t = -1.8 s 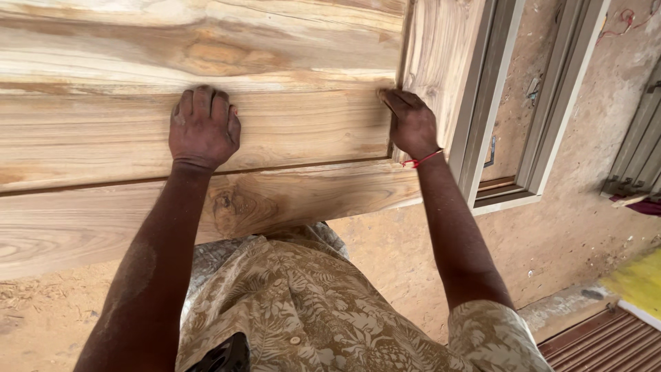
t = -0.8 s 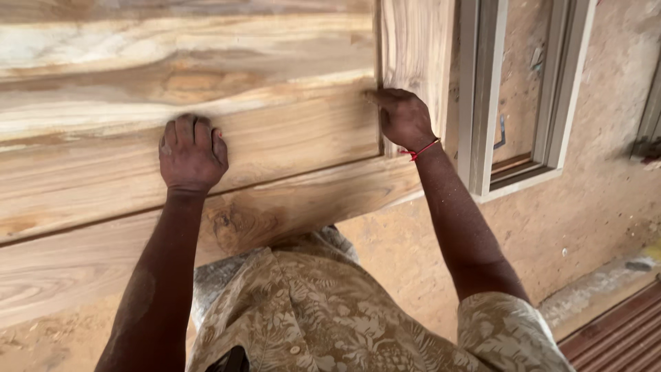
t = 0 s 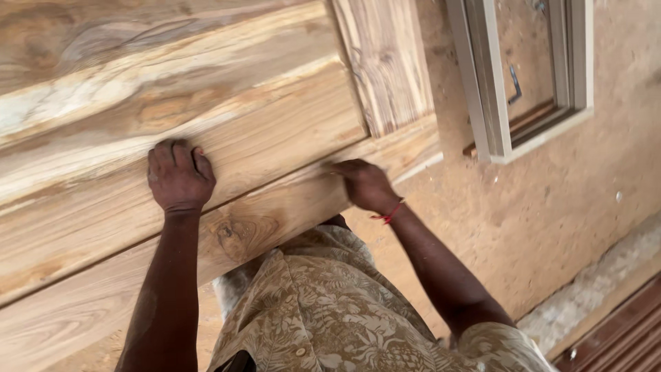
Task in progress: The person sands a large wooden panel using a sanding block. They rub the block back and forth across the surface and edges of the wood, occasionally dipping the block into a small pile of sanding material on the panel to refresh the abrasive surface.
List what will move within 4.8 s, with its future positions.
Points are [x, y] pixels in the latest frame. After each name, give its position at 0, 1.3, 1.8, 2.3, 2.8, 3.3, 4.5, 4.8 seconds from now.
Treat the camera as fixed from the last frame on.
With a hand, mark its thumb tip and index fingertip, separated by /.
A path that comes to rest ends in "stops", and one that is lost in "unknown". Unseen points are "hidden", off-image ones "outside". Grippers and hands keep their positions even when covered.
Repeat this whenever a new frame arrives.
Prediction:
small tan sanding block: [330, 168] [391, 153] [407, 154] [426, 162] [449, 150] [438, 153] [447, 152] [435, 138]
left hand: [197, 149]/[186, 145] [254, 134]/[250, 135] [258, 117]/[243, 126] [246, 129]/[221, 131] [247, 126]/[235, 132] [249, 126]/[239, 129] [258, 120]/[247, 128] [258, 120]/[247, 127]
right hand: [347, 174]/[326, 164] [397, 169]/[390, 154] [409, 172]/[405, 149] [430, 180]/[428, 170] [462, 164]/[450, 151] [448, 164]/[439, 149] [449, 156]/[443, 144] [438, 145]/[433, 133]

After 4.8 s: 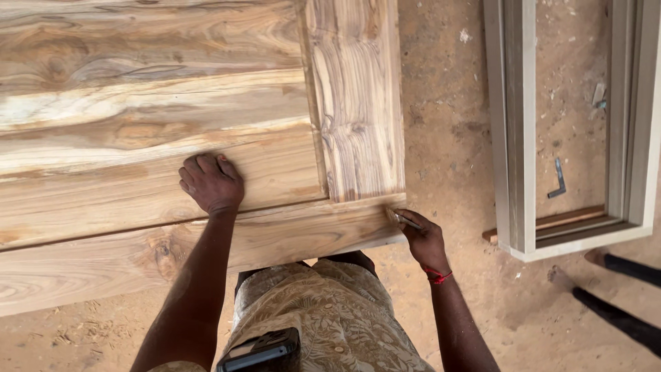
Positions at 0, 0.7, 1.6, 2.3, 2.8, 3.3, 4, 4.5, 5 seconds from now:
small tan sanding block: [400, 217] [388, 119] [399, 195] [385, 172] [357, 181] [248, 229] [179, 233] [203, 220] [227, 223]
worn brown board with filler and foil packet: hidden hidden hidden hidden hidden hidden outside outside [100, 75]
left hand: [222, 157]/[211, 161] [221, 156]/[210, 158] [221, 156]/[213, 157] [224, 157]/[215, 154] [186, 166]/[186, 161] unknown
right hand: [401, 225]/[399, 211] [390, 127]/[385, 115] [403, 202]/[396, 190] [390, 176]/[386, 163] [358, 186]/[355, 172] [243, 235]/[254, 221] [177, 239]/[185, 224] [206, 228]/[209, 211] [230, 229]/[230, 216]

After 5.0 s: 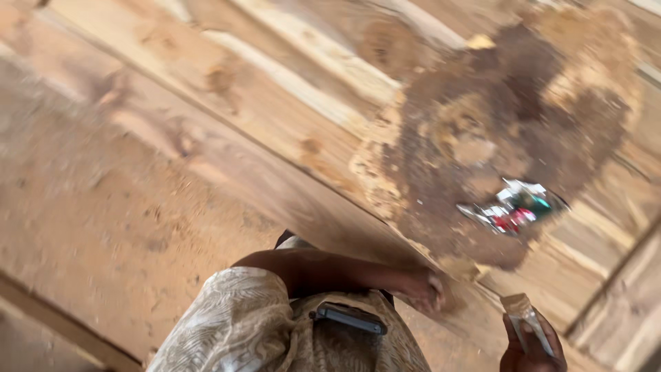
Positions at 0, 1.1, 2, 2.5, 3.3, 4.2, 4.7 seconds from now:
small tan sanding block: [524, 315] [274, 85] outside outside outside outside outside
left hand: [439, 297]/[441, 300] [161, 127]/[174, 123] outside outside outside outside outside
right hand: [532, 325]/[529, 312] [273, 90]/[281, 74] outside outside outside outside outside

